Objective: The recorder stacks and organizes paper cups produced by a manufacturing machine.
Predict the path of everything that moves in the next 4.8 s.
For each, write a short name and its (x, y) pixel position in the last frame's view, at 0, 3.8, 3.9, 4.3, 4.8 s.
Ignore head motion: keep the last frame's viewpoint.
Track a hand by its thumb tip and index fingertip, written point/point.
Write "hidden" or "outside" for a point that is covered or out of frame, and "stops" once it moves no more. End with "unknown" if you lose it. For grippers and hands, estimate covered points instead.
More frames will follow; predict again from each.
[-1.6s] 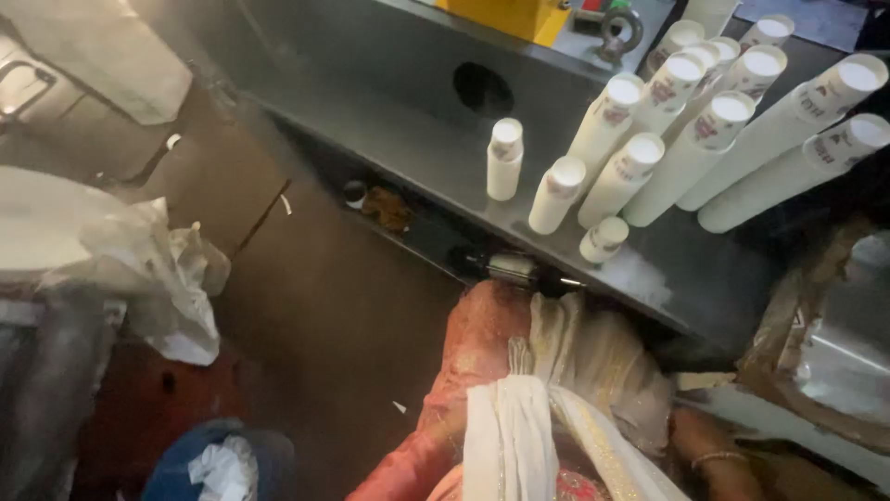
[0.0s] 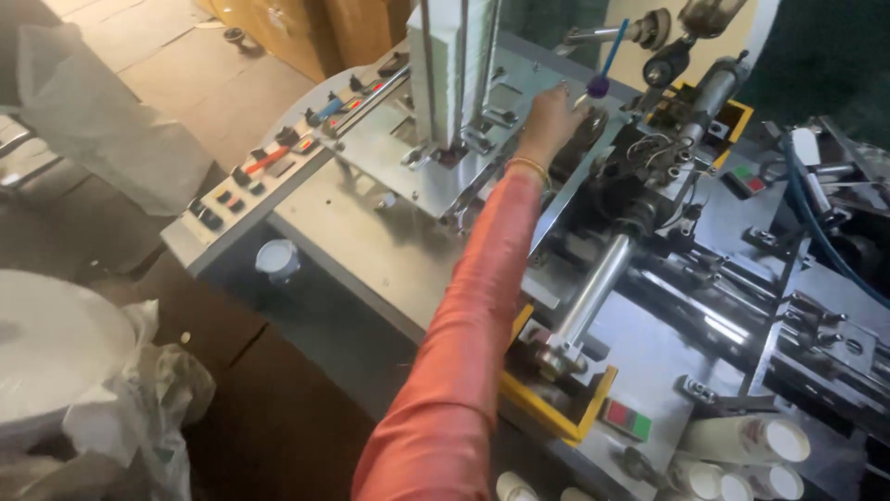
left hand: (587, 106)/(568, 99) (353, 414)/(359, 385) (356, 439)/(363, 410) outside outside

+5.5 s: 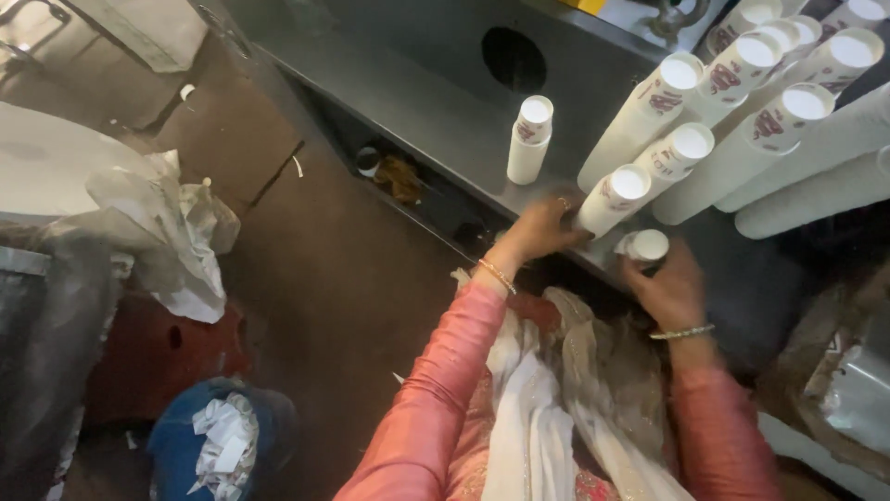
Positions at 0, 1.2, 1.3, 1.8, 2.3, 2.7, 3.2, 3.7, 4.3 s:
short stack of paper cups: (612, 200) (673, 370) (676, 376) (701, 391) (691, 395) (693, 394) (698, 397) (701, 404) (708, 407)
left hand: (588, 232)/(585, 200) (648, 391)/(623, 358) (652, 394)/(622, 361) (657, 403)/(624, 357) (649, 404)/(626, 348) (648, 403)/(626, 346) (640, 405)/(634, 349) (638, 410)/(639, 352) (635, 414)/(634, 354)
right hand: (622, 257)/(654, 238) (666, 388)/(674, 341) (669, 392)/(680, 346) (696, 400)/(714, 367) (696, 407)/(701, 361) (681, 405)/(700, 362) (689, 400)/(709, 359) (666, 407)/(674, 363) (673, 411)/(682, 365)

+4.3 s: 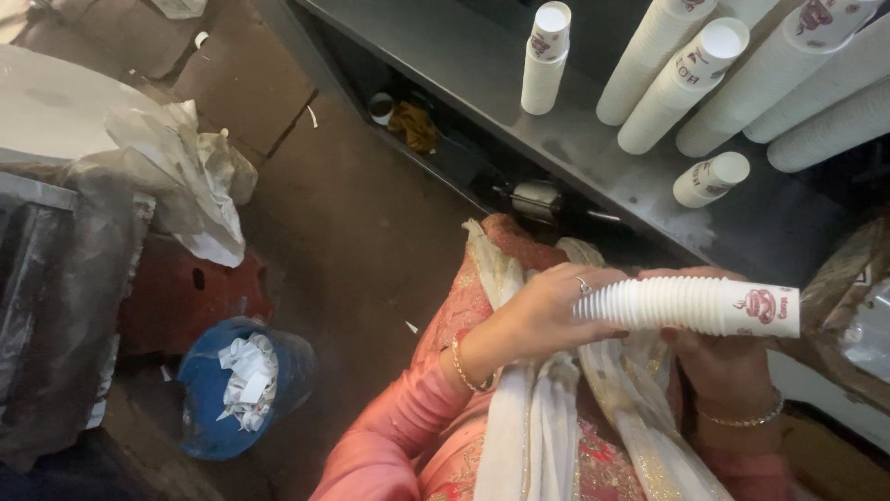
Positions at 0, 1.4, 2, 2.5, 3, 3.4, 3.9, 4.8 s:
short stack of paper cups: (687, 305) (719, 310) (742, 323) (746, 320) (747, 322) (742, 307) (657, 172) (656, 179)
few nested paper cups: hidden hidden hidden hidden hidden hidden (575, 262) (717, 246)
left hand: (621, 334)/(624, 275) (621, 328)/(621, 276) (617, 324)/(621, 274) (625, 331)/(626, 272) (630, 335)/(629, 274) (622, 325)/(621, 266) (568, 284)/(571, 243) (684, 267)/(698, 222)
right hand: (658, 325)/(672, 284) (682, 316)/(691, 278) (668, 326)/(676, 292) (689, 334)/(726, 303) (682, 330)/(728, 300) (694, 311)/(736, 280) (629, 197)/(652, 162) (682, 257)/(711, 212)

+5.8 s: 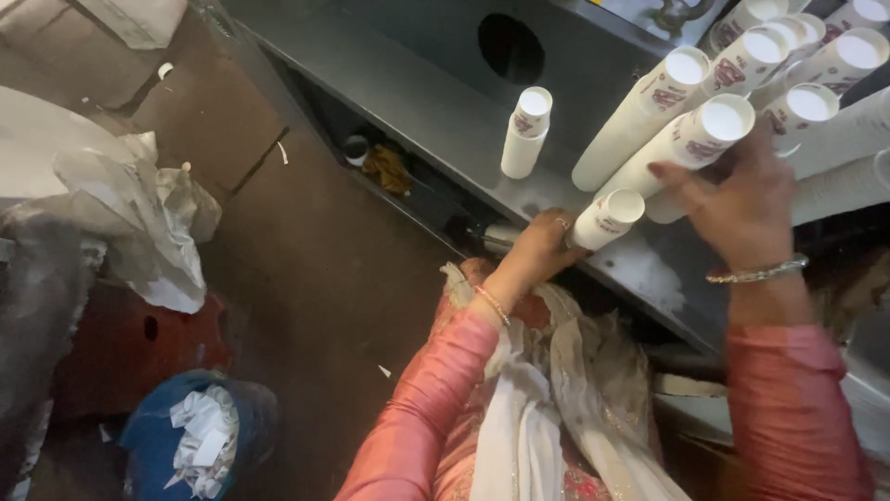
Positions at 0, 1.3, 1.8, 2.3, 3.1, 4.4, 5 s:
short stack of paper cups: (606, 220) (624, 226) stops
medium stack of paper cups: (674, 152) (733, 236) (729, 235) (699, 218) stops
tall stack of paper cups: (779, 128) (779, 128) (779, 128) (779, 128) (851, 151) (775, 239) (757, 240)
left hand: (588, 252)/(580, 221) (647, 264)/(633, 270) (658, 269)/(647, 277) (666, 287)/(645, 295) (662, 280)/(645, 268) (631, 288)/(608, 277) (657, 279)/(647, 279)
right hand: (662, 166)/(725, 118) (687, 273)/(715, 233) (684, 270)/(705, 226) unknown

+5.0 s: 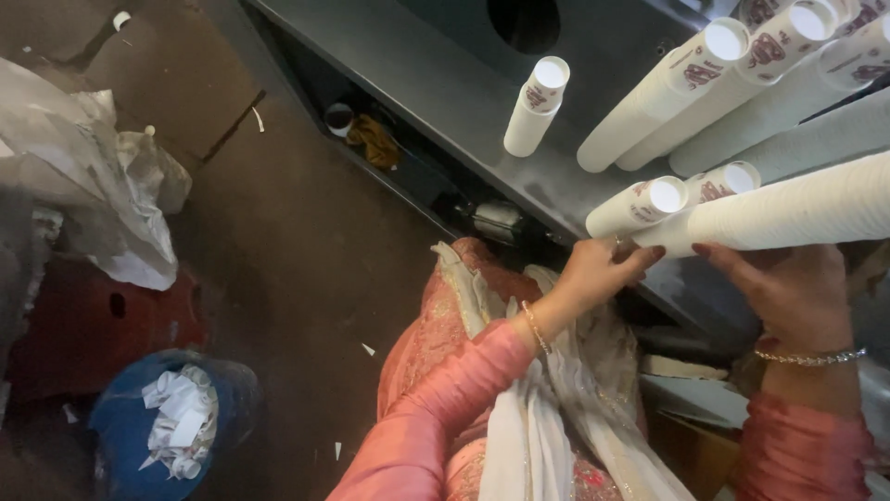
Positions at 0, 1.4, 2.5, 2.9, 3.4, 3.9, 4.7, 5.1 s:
tall stack of paper cups: (772, 212) (694, 201) stops
tall stack of paper cups: (827, 139) (827, 139) (827, 139) outside (879, 263) (772, 224) (753, 219) (652, 243)
stack of nested paper cups: hidden (747, 259) (717, 250) (739, 210) stops
left hand: (656, 255)/(644, 255) (642, 276)/(634, 271) (674, 279)/(638, 273) (682, 253)/(658, 252) (712, 300)/(716, 262) (638, 272)/(614, 260) (654, 256)/(644, 255) (644, 263)/(625, 272)
right hand: (699, 249)/(726, 210) (668, 299)/(686, 267) outside (854, 175)/outside (766, 281)/(834, 231) (689, 259)/(722, 223) (682, 248)/(729, 213) (721, 264)/(771, 241)

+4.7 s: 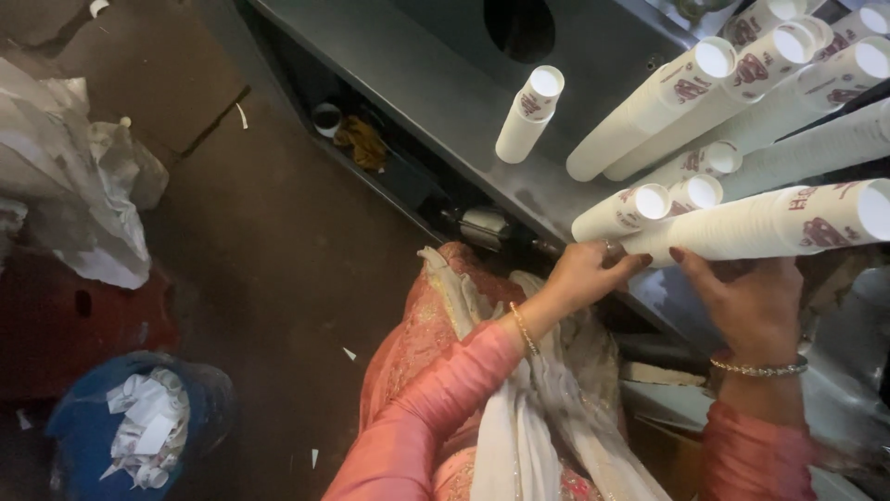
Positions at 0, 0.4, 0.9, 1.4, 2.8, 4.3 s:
tall stack of paper cups: (758, 225) (650, 247) (668, 231) stops
stack of nested paper cups: hidden (791, 254) (697, 266) (707, 259) (705, 255) (697, 248)
left hand: (646, 260)/(635, 260) (636, 267)/(616, 275) (623, 275)/(608, 275) (665, 276)/(643, 294) (659, 270)/(641, 290) (656, 281)/(634, 266)
right hand: (676, 253)/(722, 220) (713, 270)/(762, 248) (641, 288)/(671, 270) (694, 286)/(740, 255) (692, 272)/(737, 253) (677, 285)/(713, 296)

